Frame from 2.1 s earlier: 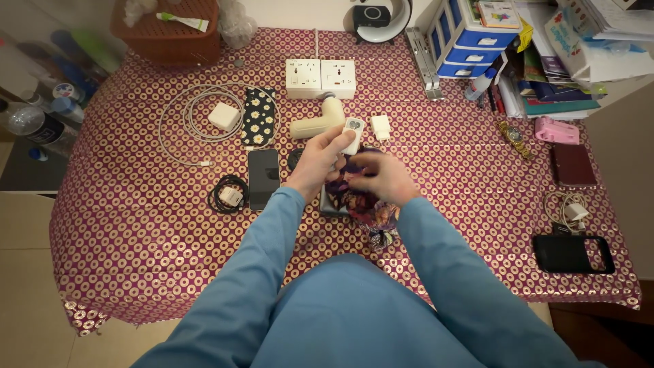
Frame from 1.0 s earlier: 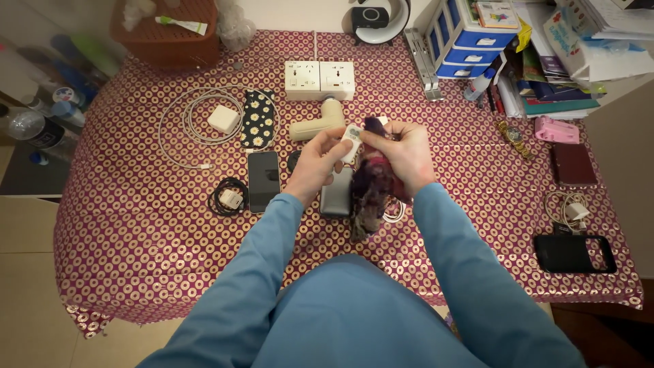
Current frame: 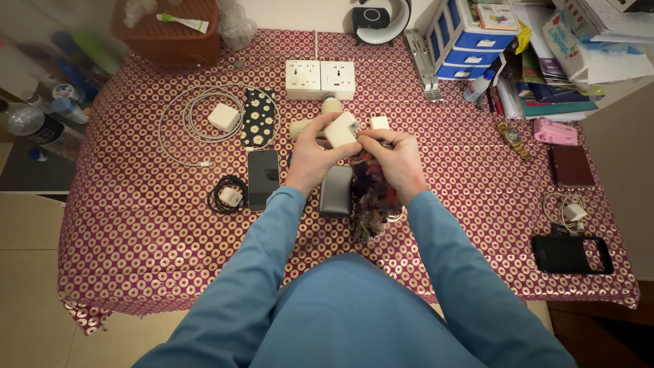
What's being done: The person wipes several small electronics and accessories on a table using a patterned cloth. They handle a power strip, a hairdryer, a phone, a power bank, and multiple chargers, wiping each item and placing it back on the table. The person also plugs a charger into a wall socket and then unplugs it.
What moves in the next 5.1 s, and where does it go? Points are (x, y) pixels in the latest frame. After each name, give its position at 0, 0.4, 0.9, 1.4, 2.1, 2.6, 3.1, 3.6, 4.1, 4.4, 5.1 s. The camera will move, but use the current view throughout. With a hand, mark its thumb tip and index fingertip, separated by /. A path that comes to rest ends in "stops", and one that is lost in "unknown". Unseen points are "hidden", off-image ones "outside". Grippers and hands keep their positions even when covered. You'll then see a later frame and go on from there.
purple patterned cloth: (373, 194) (370, 190) (365, 200) (380, 209) (386, 206) stops
white power adapter with detachable plug: (341, 131) (346, 133) (342, 145) (326, 136) (313, 126) (328, 130) (335, 131) (340, 137) (347, 145) (352, 149) (355, 149)
small white plug head: hidden hidden hidden (324, 166) (341, 150) (371, 140) (366, 141) (358, 140) stops
left hand: (356, 148)/(339, 115) (361, 151)/(347, 120) (361, 158)/(350, 127) (332, 138)/(327, 122) (308, 132)/(300, 114) (322, 134)/(319, 111) (330, 133)/(328, 111) (335, 135)/(336, 115) (350, 144)/(350, 128) (353, 147)/(356, 130) (350, 153)/(353, 132)
right hand: (364, 139)/(357, 137) (363, 134)/(361, 127) (355, 136)/(353, 130) (373, 179)/(378, 165) (340, 163)/(341, 142) (378, 138)/(374, 126) (375, 135)/(373, 135) (367, 141)/(364, 135) (368, 144)/(364, 129) (365, 150)/(356, 131) (364, 153)/(361, 130)

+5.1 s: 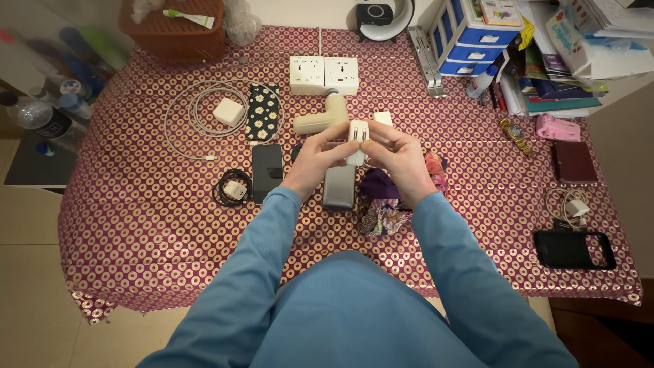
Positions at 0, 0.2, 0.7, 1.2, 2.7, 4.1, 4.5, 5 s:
white power adapter with detachable plug: (358, 142) (357, 140) (355, 141) (350, 143) (356, 61) (344, 50) stops
left hand: (353, 145)/(355, 125) (352, 145)/(354, 122) (350, 146)/(353, 118) (340, 128)/(349, 123) (341, 81)/(342, 68) (344, 52)/(335, 61) (344, 52)/(334, 61) (319, 90)/(315, 81)
right hand: (366, 145)/(363, 123) (365, 146)/(362, 121) (357, 155)/(359, 120) (351, 161)/(352, 124) (366, 59)/(361, 66) (346, 48)/(347, 59) (349, 51)/(350, 60) (377, 131)/(391, 117)

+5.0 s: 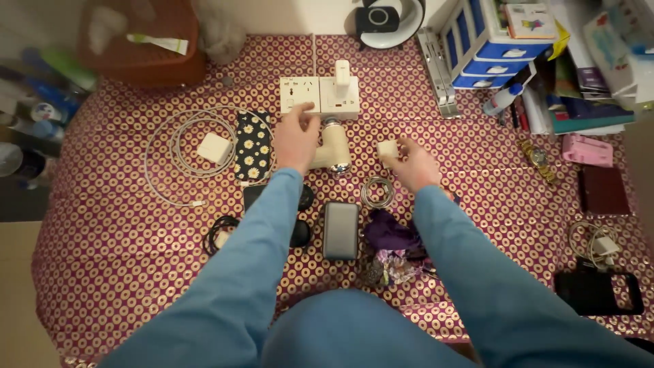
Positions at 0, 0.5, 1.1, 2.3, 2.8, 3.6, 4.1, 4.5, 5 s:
purple patterned cloth: (392, 247) (392, 247) (392, 247) (392, 247) (392, 247) (402, 226) (384, 159) (379, 94) (370, 89)
small white USB wall charger: (387, 150) (379, 150) (367, 139) (355, 81) (372, 123) (380, 152) stops
left hand: (317, 120)/(313, 107) (326, 158)/(324, 142) (350, 152)/(346, 135) (347, 88)/(347, 75) (362, 119)/(356, 109) (404, 210)/(408, 197) (356, 133)/(351, 124) (316, 119)/(298, 88) (319, 119)/(329, 101)
right hand: (385, 159)/(402, 141) (376, 160)/(391, 143) (362, 154)/(377, 129) (363, 92)/(362, 75) (377, 122)/(378, 112) (422, 152)/(423, 145) (417, 106)/(414, 100) (353, 107)/(359, 73) (355, 120)/(354, 91)

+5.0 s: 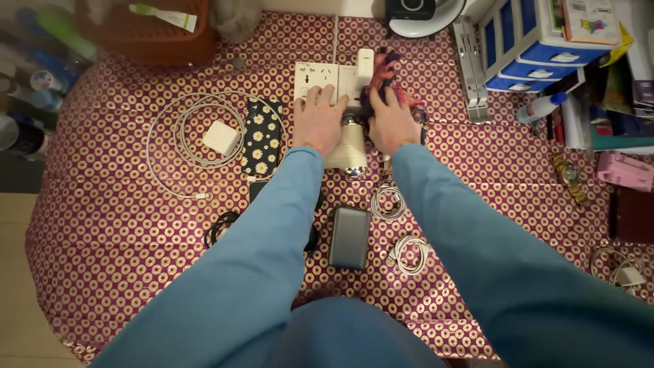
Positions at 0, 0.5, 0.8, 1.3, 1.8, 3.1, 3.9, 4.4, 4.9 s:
purple patterned cloth: (391, 87) (374, 156) (354, 99) (339, 108) (329, 103) (346, 109) (354, 129) (463, 20) (465, 233)
left hand: (332, 117)/(344, 97) (346, 121)/(355, 89) (343, 70)/(348, 53) (324, 114)/(330, 80) (321, 90)/(318, 59) (357, 129)/(354, 110) (307, 109)/(299, 85) (311, 122)/(303, 102) (327, 151)/(324, 123)
right hand: (372, 121)/(373, 87) (360, 121)/(354, 113) (379, 99)/(379, 61) (377, 97)/(377, 61) (377, 100)/(376, 63) (358, 137)/(360, 101) (372, 136)/(360, 114) (437, 51)/(435, 32) (485, 202)/(478, 190)

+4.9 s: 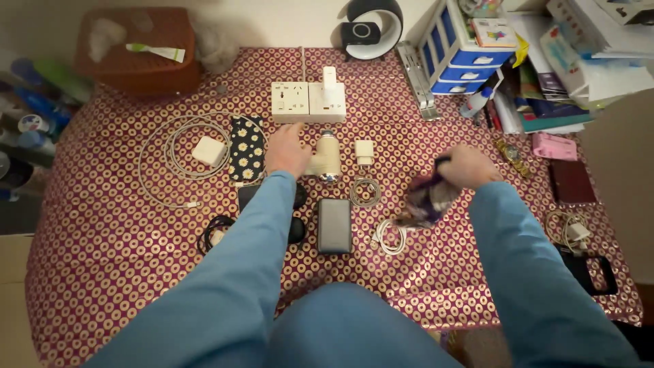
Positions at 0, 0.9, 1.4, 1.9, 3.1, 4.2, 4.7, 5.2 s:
purple patterned cloth: (429, 197) (464, 192) (464, 192) (464, 192) (464, 192) (464, 192) (464, 192) (458, 190)
small white USB wall charger: (364, 151) (361, 148) (343, 98) stops
white square power adapter: (208, 151) (208, 151) (208, 151) (208, 151) (208, 151) (208, 151) (208, 151) (220, 142)
left hand: (306, 146)/(301, 124) (324, 150)/(326, 139) (332, 94)/(330, 92) (334, 91)/(329, 93) (325, 124)/(321, 116) (154, 63)/(151, 53) (115, 9)/(127, 7) (229, 152)/(219, 134)
right hand: (440, 170)/(433, 164) (361, 159)/(371, 136) (350, 111)/(349, 94) (346, 89)/(344, 93) (372, 122)/(369, 124) (336, 206)/(331, 203) (305, 192)/(304, 188) (407, 209)/(427, 186)

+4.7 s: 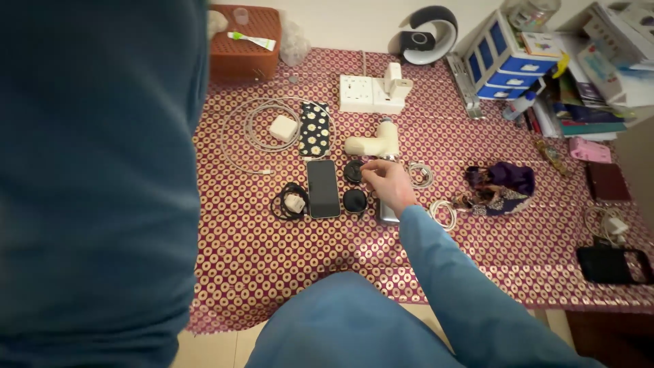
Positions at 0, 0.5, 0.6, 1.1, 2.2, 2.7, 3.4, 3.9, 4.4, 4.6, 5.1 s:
purple patterned cloth: (499, 188) (494, 184) (498, 189) (397, 177) (356, 146) (350, 148) (393, 166) (396, 162) (384, 185) (404, 183) (380, 196)
white square power adapter: (283, 128) (284, 130) (290, 127) (372, 161) hidden hidden hidden (397, 141) (370, 140) (375, 152) (383, 163)
left hand: (259, 1)/(259, 2) (287, 140)/(278, 124) (293, 132)/(281, 123) (355, 140)/(373, 152) (336, 118)/(348, 129) (337, 131)/(342, 123) (382, 140)/(375, 146) (397, 139)/(392, 143) (353, 120)/(363, 129) (352, 131)/(363, 134) (369, 135)/(374, 149)
right hand: (366, 173)/(363, 171) (451, 197)/(470, 176) (467, 212)/(490, 185) (439, 141)/(425, 150) (357, 154)/(353, 142) (358, 141)/(341, 139) (425, 162)/(404, 152) (421, 155)/(401, 151) (398, 172)/(389, 157) (423, 163)/(418, 153) (379, 160)/(385, 145)

